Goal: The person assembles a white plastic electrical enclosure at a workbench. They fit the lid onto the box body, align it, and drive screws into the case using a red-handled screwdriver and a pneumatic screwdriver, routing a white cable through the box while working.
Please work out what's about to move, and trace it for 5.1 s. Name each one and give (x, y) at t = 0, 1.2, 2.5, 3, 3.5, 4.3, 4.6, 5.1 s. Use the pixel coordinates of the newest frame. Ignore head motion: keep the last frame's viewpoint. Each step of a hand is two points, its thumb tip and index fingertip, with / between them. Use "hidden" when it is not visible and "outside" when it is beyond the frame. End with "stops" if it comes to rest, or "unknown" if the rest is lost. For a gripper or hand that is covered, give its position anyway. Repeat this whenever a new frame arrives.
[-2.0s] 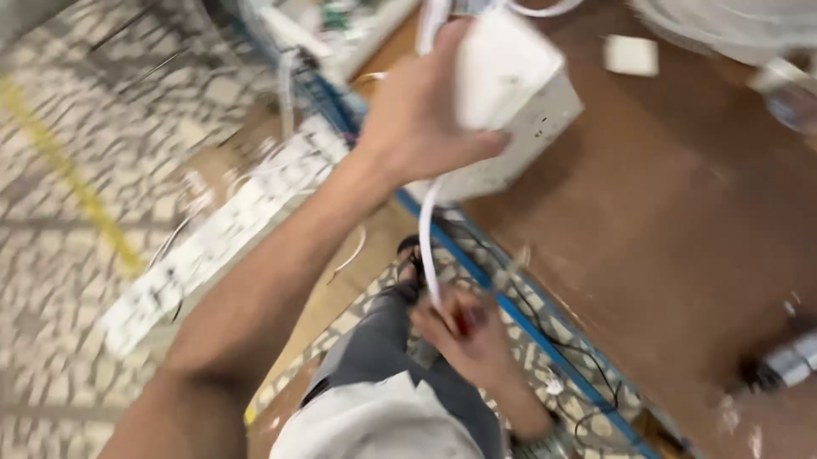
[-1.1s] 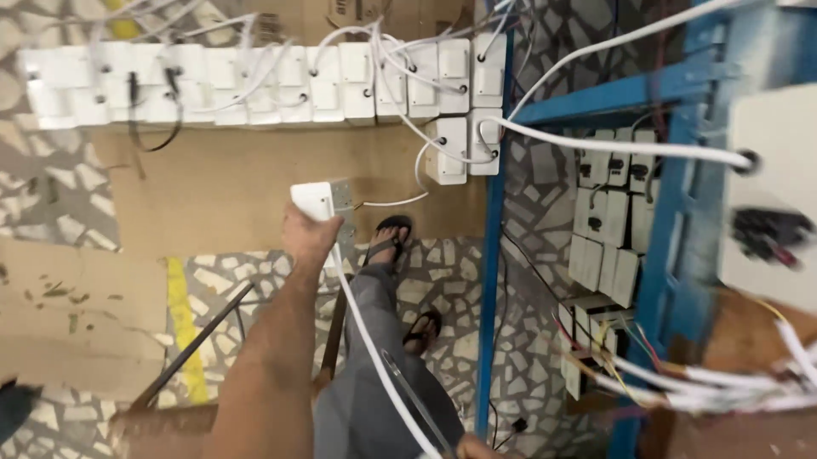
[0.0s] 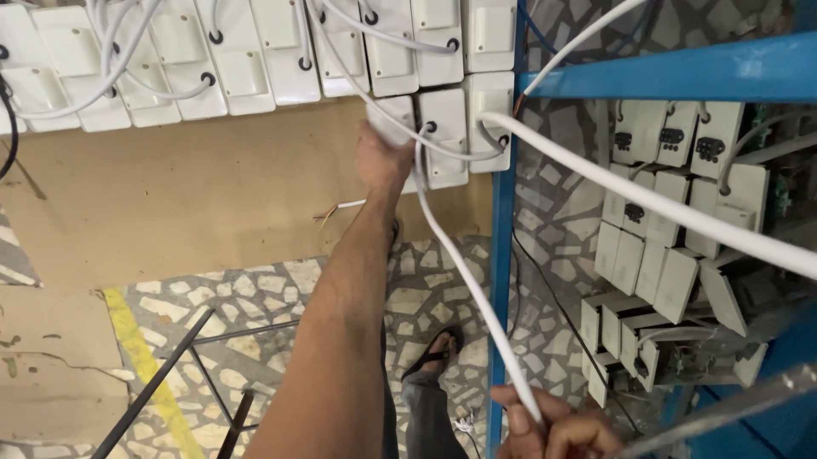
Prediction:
white enclosure with cable: (393, 134) (397, 112) stops
red-handled screwdriver: (664, 440) (419, 323) outside outside outside outside outside outside
left hand: (417, 136)/(374, 129) (336, 328)/(332, 315) outside unknown
right hand: (518, 413)/(542, 449) (402, 340)/(407, 314) unknown

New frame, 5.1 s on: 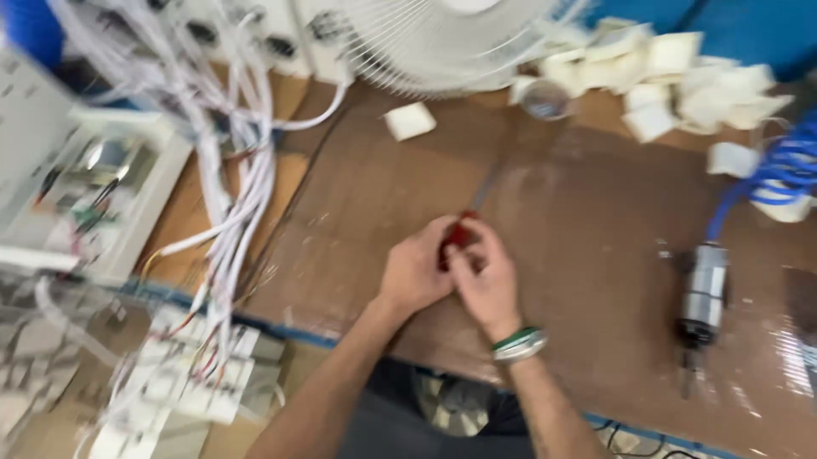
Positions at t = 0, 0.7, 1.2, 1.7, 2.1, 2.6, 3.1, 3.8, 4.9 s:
white enclosure with cable: hidden hidden hidden outside outside outside outside outside (434, 259)
red-handled screwdriver: (468, 217) (470, 212) (490, 211) (495, 215) (496, 249) (489, 264) (470, 222) (467, 211) (519, 238)
left hand: (456, 262)/(454, 220) (467, 269)/(461, 214) (471, 276)/(473, 225) (477, 282)/(477, 224) outside outside outside outside (478, 269)/(432, 183)
right hand: (451, 252)/(464, 224) (455, 245)/(472, 223) (473, 246)/(494, 219) (486, 252)/(501, 225) (493, 275)/(503, 260) (493, 289)/(499, 270) (461, 262)/(481, 238) (457, 247)/(473, 225) (458, 359)/(500, 286)

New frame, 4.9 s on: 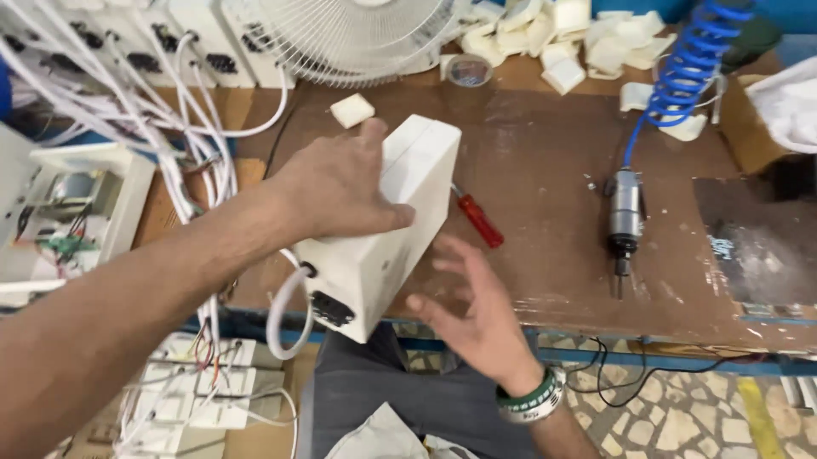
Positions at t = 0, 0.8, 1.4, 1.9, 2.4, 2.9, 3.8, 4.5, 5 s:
white enclosure with cable: (383, 223) (442, 236) (456, 229) (457, 228) (458, 256) (459, 262) (455, 243) (450, 265) (445, 263)
red-handled screwdriver: (463, 200) (463, 200) (463, 200) (463, 200) (463, 200) (474, 206) (568, 207) stops
left hand: (414, 220)/(369, 155) (300, 261)/(314, 235) (394, 434)/(413, 416) outside/(536, 425) (418, 284)/(408, 195) (406, 272)/(407, 201) (415, 274)/(357, 183) (330, 246)/(352, 222) (321, 247)/(352, 221)
right hand: (410, 302)/(440, 235) (407, 267)/(437, 173) (450, 258)/(433, 166) (443, 244)/(468, 160) (456, 268)/(432, 196) (485, 221)/(490, 208) (544, 224)/(546, 196) (550, 254)/(529, 231) (577, 259)/(540, 229)

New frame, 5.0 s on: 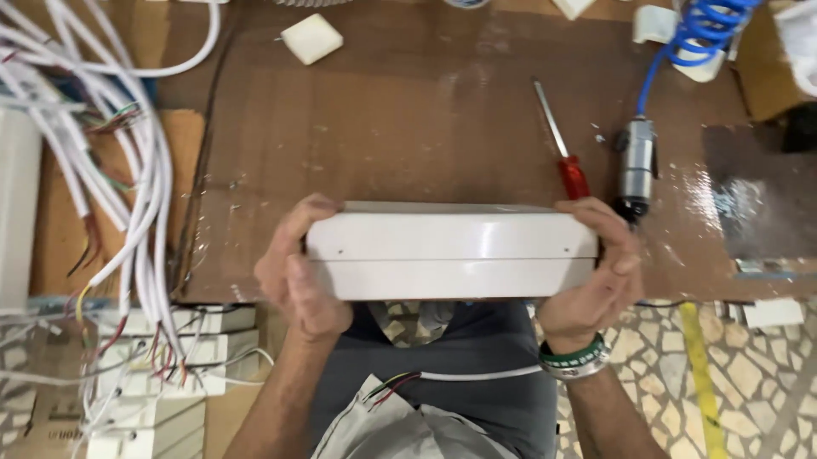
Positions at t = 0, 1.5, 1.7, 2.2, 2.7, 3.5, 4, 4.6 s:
white enclosure with cable: (452, 252) (421, 223) (415, 225) (416, 228) (421, 232) (421, 239) (415, 239) (414, 240)
small silver screw: hidden hidden hidden hidden hidden (598, 150) (538, 224) (536, 218)
left hand: (299, 258)/(332, 209) (508, 276)/(504, 171) (522, 273)/(497, 172) (508, 269)/(498, 172) (511, 268)/(504, 177) stops
right hand: (632, 261)/(573, 211) (557, 200)/(542, 177) (611, 137)/(610, 132) (605, 129)/(613, 126) (604, 128)/(604, 132) (598, 159)/(598, 144) (560, 241)/(549, 228) (562, 237)/(543, 218)

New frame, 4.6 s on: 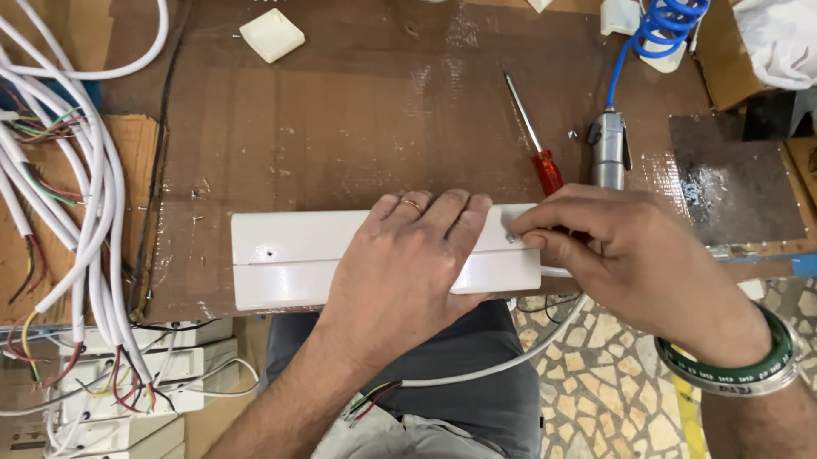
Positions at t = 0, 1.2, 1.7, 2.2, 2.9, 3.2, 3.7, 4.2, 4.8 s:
white enclosure with cable: (386, 258) (387, 251) (393, 252) (394, 249) (381, 238) stops
silver pneumatic screwdriver: (609, 156) (609, 156) (609, 156) (621, 160) (816, 104) (706, 72) (672, 81) (685, 98) (672, 95)
small silver screw: (512, 236) (521, 229) (521, 229) (521, 229) (521, 229) (521, 229) (506, 215) stops
left hand: (489, 286)/(475, 195) (498, 282)/(478, 187) (522, 284)/(482, 188) (523, 282)/(480, 187) (509, 263)/(459, 176) stops
right hand: (538, 249)/(518, 230) (521, 299)/(507, 197) (548, 194)/(560, 165) (598, 185)/(628, 179) (752, 60)/(759, 5) (559, 74)/(584, 24) (540, 73)/(550, 31) (533, 110)/(557, 63) (516, 135)/(547, 88)

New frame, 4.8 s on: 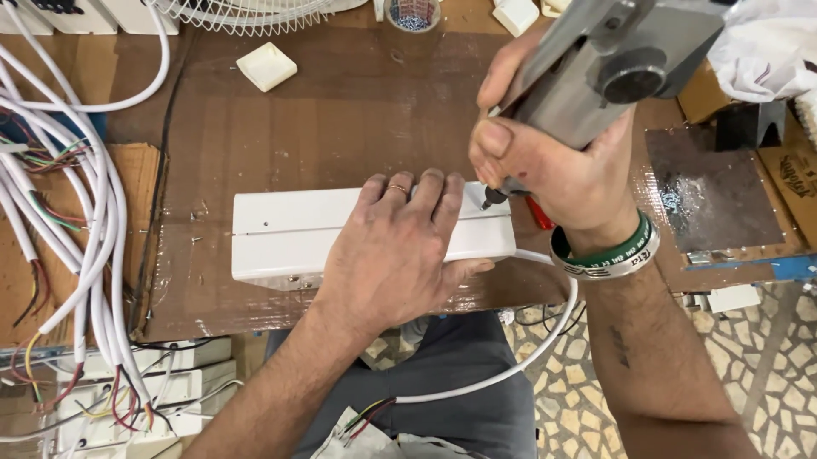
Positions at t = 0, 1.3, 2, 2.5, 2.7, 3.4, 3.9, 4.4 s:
white enclosure with cable: (373, 235) (376, 235) (376, 233) (381, 233) (382, 233) (389, 241) stops
silver pneumatic screwdriver: (590, 83) (689, 103) (591, 179) (598, 185) (601, 188) (616, 202) stops
small silver screw: (553, 153) (553, 153) (553, 153) (553, 153) (554, 154) (479, 208) (458, 211) (455, 209)
left hand: (491, 255)/(443, 175) (494, 259)/(449, 181) (499, 263)/(457, 180) (498, 263)/(458, 177) (501, 263)/(460, 178) (471, 231)/(483, 198) (455, 228)/(465, 223) (448, 223)/(460, 217)
right hand: (480, 131)/(502, 89) (695, 24)/(683, 55) (578, 200)/(611, 184) (561, 156)/(555, 154) (567, 156)/(562, 157) (487, 223)/(481, 213) (469, 219)/(455, 207) (472, 227)/(452, 204)

